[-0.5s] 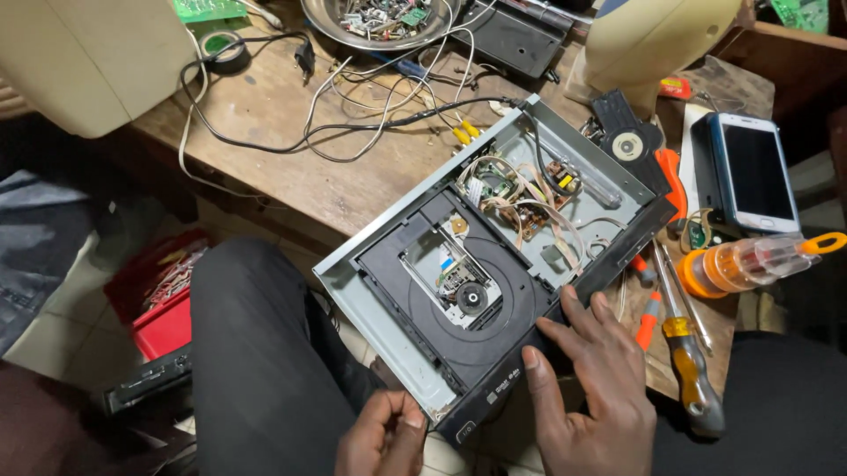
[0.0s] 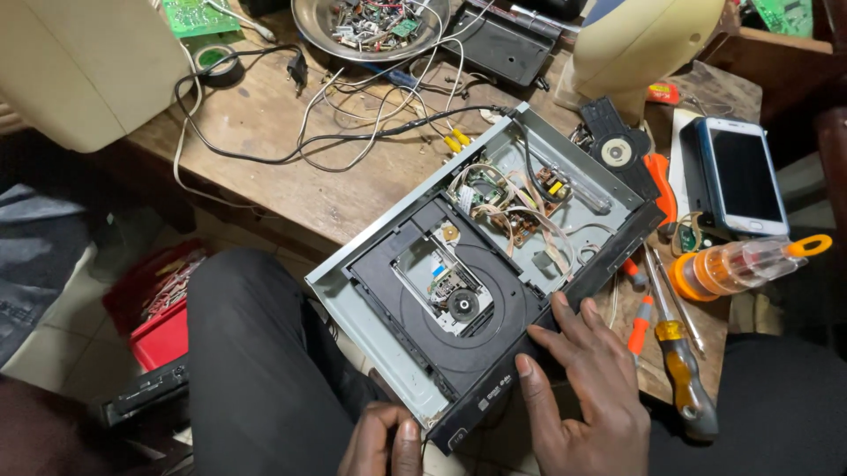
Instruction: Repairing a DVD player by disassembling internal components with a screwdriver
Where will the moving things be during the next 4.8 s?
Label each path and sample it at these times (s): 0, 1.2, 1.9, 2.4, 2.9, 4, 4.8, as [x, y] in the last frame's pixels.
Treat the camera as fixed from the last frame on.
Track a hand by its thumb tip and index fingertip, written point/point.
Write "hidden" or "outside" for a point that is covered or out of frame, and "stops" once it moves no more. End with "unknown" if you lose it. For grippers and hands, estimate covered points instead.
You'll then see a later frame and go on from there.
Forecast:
open DVD player: [483, 275] [469, 267] [463, 267] [465, 268] [467, 267] [466, 266] [473, 269]
left hand: [406, 416]/[416, 434] [363, 397]/[365, 407] [348, 392]/[358, 396] [349, 395]/[359, 400] [349, 400]/[360, 401] [349, 385]/[368, 401] unknown
right hand: [525, 360]/[533, 328] [476, 386]/[486, 353] [445, 400]/[445, 374] [484, 376]/[478, 365] [481, 383]/[476, 369] [479, 383]/[473, 371] [490, 381]/[483, 371]

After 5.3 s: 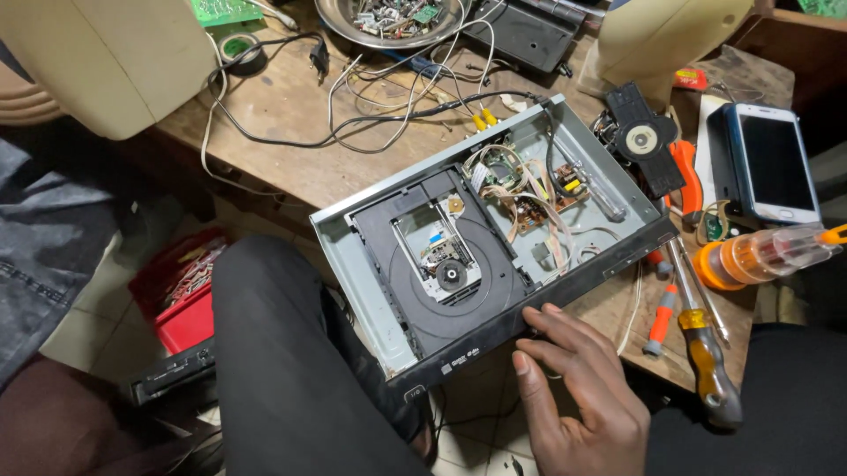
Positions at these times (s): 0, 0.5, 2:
open DVD player: [490, 249] [490, 249] [469, 246]
right hand: [523, 350]/[518, 344] [601, 331]/[609, 293] [645, 262]/[627, 230]

